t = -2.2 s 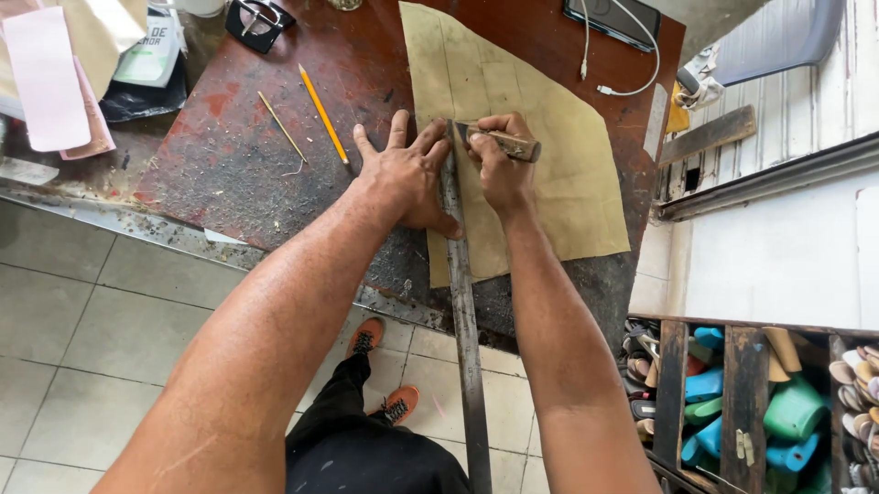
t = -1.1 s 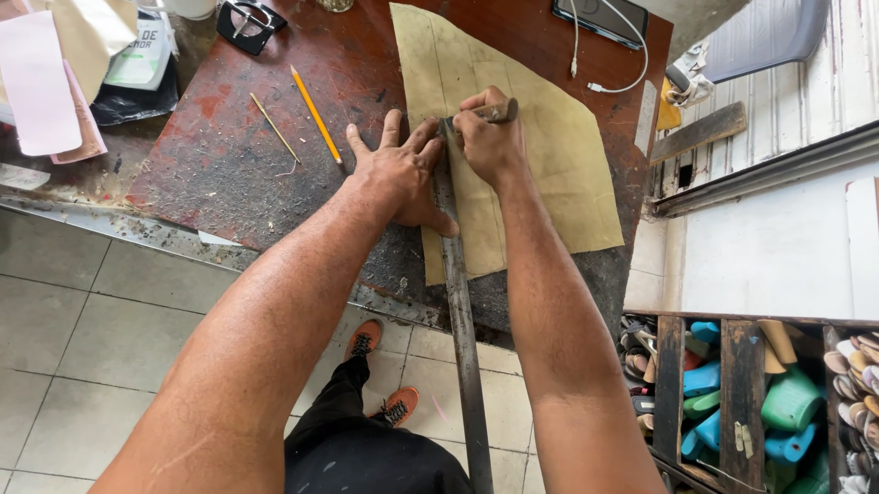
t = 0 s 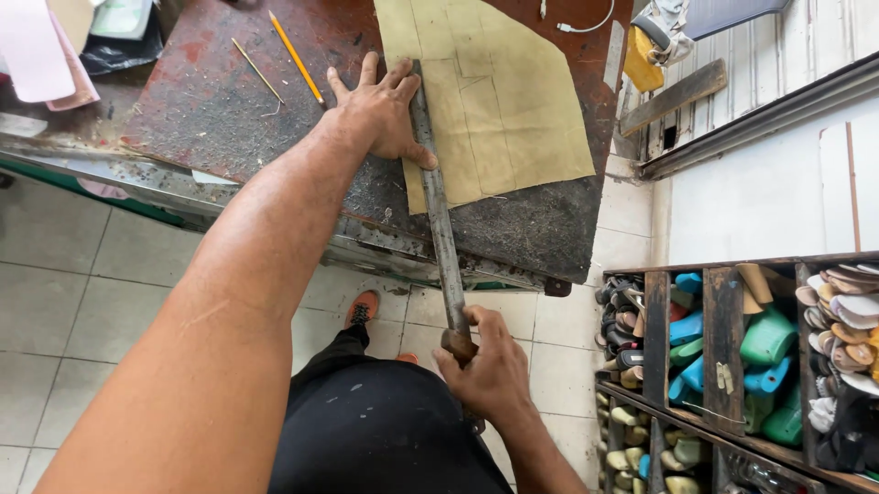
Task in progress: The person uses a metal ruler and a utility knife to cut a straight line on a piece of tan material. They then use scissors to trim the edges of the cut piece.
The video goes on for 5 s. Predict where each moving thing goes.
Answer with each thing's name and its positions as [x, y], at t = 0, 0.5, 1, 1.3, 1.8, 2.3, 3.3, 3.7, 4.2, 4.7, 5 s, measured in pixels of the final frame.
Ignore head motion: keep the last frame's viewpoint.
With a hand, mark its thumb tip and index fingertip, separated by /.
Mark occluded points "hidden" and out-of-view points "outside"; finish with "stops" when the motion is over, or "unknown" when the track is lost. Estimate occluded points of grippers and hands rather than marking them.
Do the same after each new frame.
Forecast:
long metal ruler: [439, 220] [499, 165] [528, 112] [526, 63] [522, 43] [527, 34] stops
wooden-handled knife: [459, 344] [561, 285] [607, 187] [618, 118] [624, 33] [463, 59] [394, 65] [390, 67] [396, 70] [403, 69] [414, 72]
large tan sheet with pencil lines: [492, 110] [492, 110] [492, 110] [492, 110] [469, 102] [435, 149] [431, 169] stops
left hand: [438, 168]/[413, 75] [384, 202]/[354, 151] [385, 205]/[366, 166] [424, 195]/[429, 171] [438, 190]/[434, 200] [363, 236]/[363, 223] [342, 103]/[352, 87] [343, 96]/[356, 83] stops
right hand: [443, 351]/[464, 314] [554, 289]/[559, 259] [595, 208]/[602, 177] [604, 132]/[615, 110] [611, 32]/[606, 26] [436, 81]/[427, 69] [374, 85]/[363, 79] [369, 85]/[360, 82] [376, 88]/[367, 80] [384, 89]/[376, 82] [397, 92]/[387, 84]

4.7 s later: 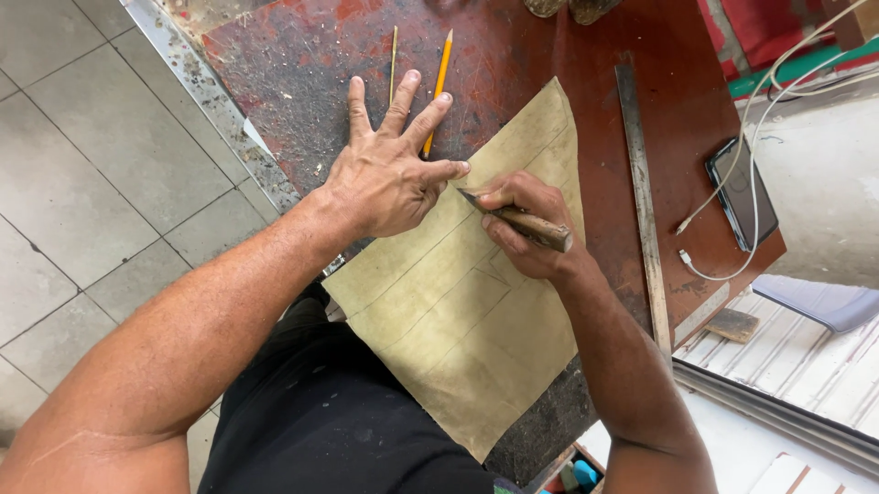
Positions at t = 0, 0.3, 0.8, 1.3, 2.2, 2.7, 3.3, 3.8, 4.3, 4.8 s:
wooden-handled knife: [519, 220] [526, 228] [532, 236] [532, 235] [518, 205] [513, 213] [517, 201] [526, 213] [496, 319] [540, 288]
large tan sheet with pencil lines: [467, 281] [467, 281] [467, 281] [467, 281] [467, 281] [467, 281] [467, 281] [467, 281] [467, 281] [488, 276]
small tan strip: hidden hidden hidden hidden hidden [427, 225] [375, 230] [386, 249] [381, 258] [203, 211]
left hand: [447, 184]/[466, 168] [447, 185]/[467, 169] [446, 183]/[466, 171] [446, 184]/[466, 171] [442, 186]/[465, 169] [423, 227]/[449, 175] [374, 197]/[389, 193] [377, 265]/[392, 180] [343, 271]/[358, 263] [194, 220]/[191, 187]
right hand: [487, 217]/[486, 208] [496, 227]/[493, 217] [502, 237]/[498, 226] [509, 241]/[498, 228] [484, 205]/[481, 195] [480, 206]/[479, 201] [482, 198]/[485, 188] [497, 188]/[502, 183] [487, 291]/[493, 282] [538, 259]/[545, 256]

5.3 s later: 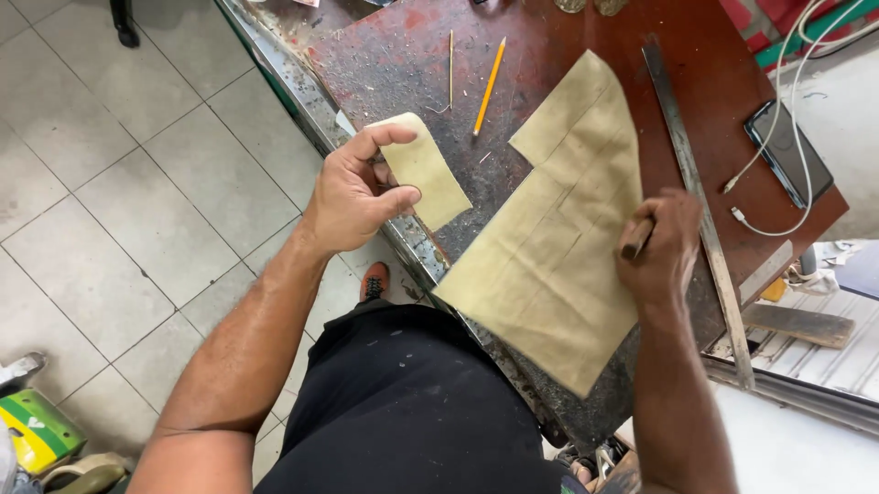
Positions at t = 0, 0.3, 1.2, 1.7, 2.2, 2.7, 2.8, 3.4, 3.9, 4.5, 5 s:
wooden-handled knife: [637, 236] [628, 198] [586, 199] stops
large tan sheet with pencil lines: [563, 226] [586, 204] [589, 195] stops
small tan strip: [419, 167] [404, 166] [358, 193] [222, 199] [151, 185] outside outside outside outside outside [16, 96]
red-handled scissors: hidden hidden hidden hidden hidden outside outside outside [401, 130] [363, 113] [363, 113]
left hand: [417, 197]/[407, 136] [397, 184]/[389, 142] [376, 225]/[370, 193] [257, 226]/[253, 204] [170, 197]/[175, 182] outside outside outside outside [111, 24]/[104, 8] [28, 112]/[26, 105]
right hand: [643, 218]/[643, 219] [645, 168]/[647, 174] [380, 225]/[377, 183] [306, 189]/[291, 154] outside outside outside [261, 26]/[255, 31] [433, 179]/[420, 174] [266, 22]/outside outside

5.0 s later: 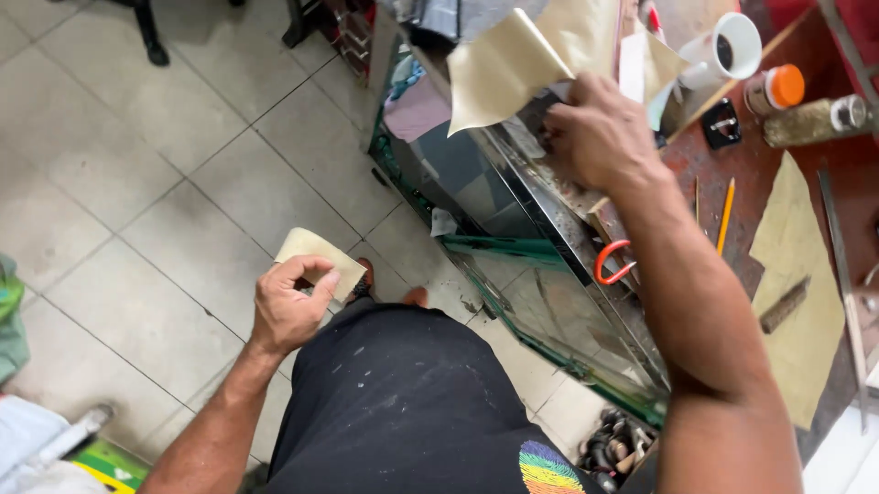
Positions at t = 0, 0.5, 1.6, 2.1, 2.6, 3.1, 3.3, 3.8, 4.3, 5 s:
small tan strip: [320, 261] [275, 331] [184, 242] [386, 210] [496, 252] [458, 281] [412, 271] [310, 308] [323, 352] [339, 378]
red-handled scissors: [625, 261] [625, 261] [625, 261] [651, 264] [643, 291] [515, 285] [488, 305] [394, 322] [401, 346] [414, 359]
left hand: [332, 274]/[330, 269] [290, 339]/[285, 337] [193, 256]/[192, 244] [387, 237]/[388, 212] [511, 270]/[512, 243] [486, 306]/[481, 283] [436, 287]/[423, 263] [354, 311]/[322, 291] [372, 348]/[339, 336] [391, 368]/[355, 358]
right hand: [545, 152]/[546, 124] [726, 141]/[645, 144] [440, 198]/[458, 173] [616, 263]/[683, 257] [634, 300]/[654, 268] [492, 294]/[515, 257] [487, 330]/[468, 277] [373, 361]/[361, 319] [386, 393]/[373, 354] [399, 409]/[391, 372]

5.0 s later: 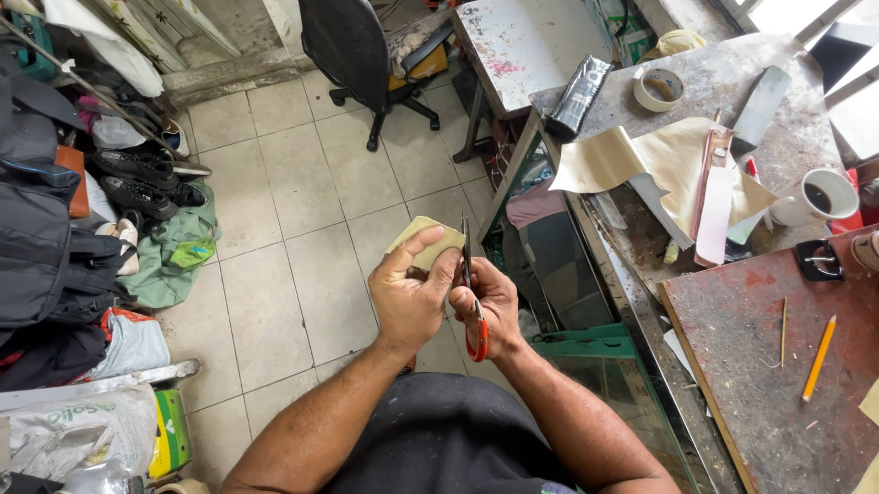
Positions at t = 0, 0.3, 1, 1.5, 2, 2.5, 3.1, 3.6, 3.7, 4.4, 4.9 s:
small tan strip: [427, 240] [429, 238] [433, 234] [435, 232] [435, 235] [432, 245] [450, 301] [443, 307] [442, 303] [464, 281] [464, 280]
red-handled scissors: [471, 295] [477, 294] [487, 296] [498, 300] [501, 304] [509, 310] [496, 283] [494, 304] [497, 306] [501, 317] [498, 317]
left hand: [459, 253]/[442, 231] [458, 252]/[442, 231] [461, 251]/[446, 229] [460, 259]/[447, 234] [457, 264]/[449, 238] [451, 272]/[447, 246] [422, 291]/[449, 266] [459, 267]/[443, 244] [461, 269]/[434, 248] [481, 278]/[479, 264] [478, 282]/[476, 265]
right hand: [452, 292]/[452, 288] [457, 290]/[455, 283] [464, 293]/[463, 283] [471, 299]/[470, 290] [476, 307]/[474, 296] [484, 312]/[484, 300] [460, 310]/[472, 277] [465, 302]/[476, 283] [473, 306]/[474, 290] [479, 306]/[483, 315] [480, 308]/[477, 316]

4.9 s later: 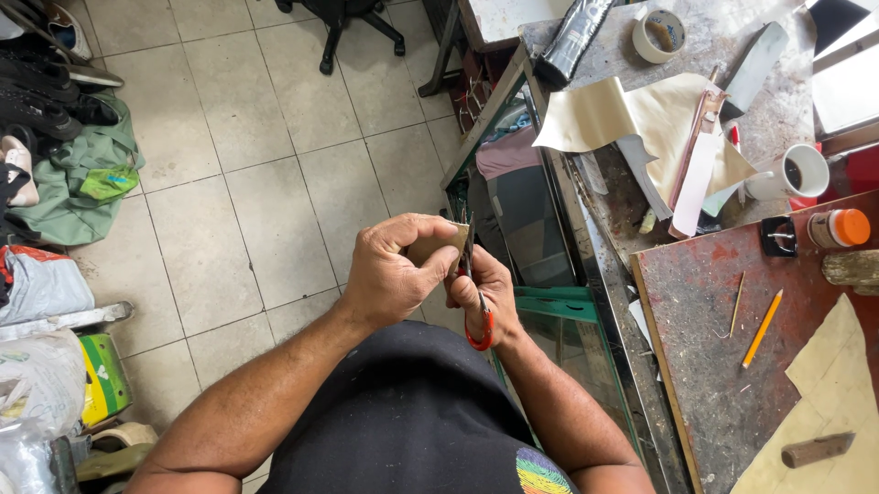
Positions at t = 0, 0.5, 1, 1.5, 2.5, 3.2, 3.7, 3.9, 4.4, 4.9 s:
small tan strip: [438, 247] [437, 247] [433, 249] [429, 253] [425, 266] [424, 268] [421, 260] [420, 257] [414, 242] [432, 247]
red-handled scissors: [471, 285] [472, 286] [478, 288] [485, 294] [492, 307] [491, 311] [477, 305] [471, 300] [461, 293] [476, 300]
left hand: [453, 250]/[453, 231] [449, 251]/[452, 233] [443, 252]/[451, 233] [442, 258]/[450, 238] [431, 278]/[442, 263] [427, 286]/[438, 273] [414, 277]/[417, 268] [413, 272]/[412, 259] [404, 254]/[399, 240] [427, 259]/[439, 225]
right hand: [455, 280]/[449, 284] [454, 279]/[451, 285] [458, 286]/[451, 280] [463, 294]/[457, 288] [465, 319]/[467, 315] [464, 329]/[468, 321] [456, 325]/[452, 308] [447, 317]/[445, 300] [431, 300]/[435, 292] [445, 286]/[462, 280]

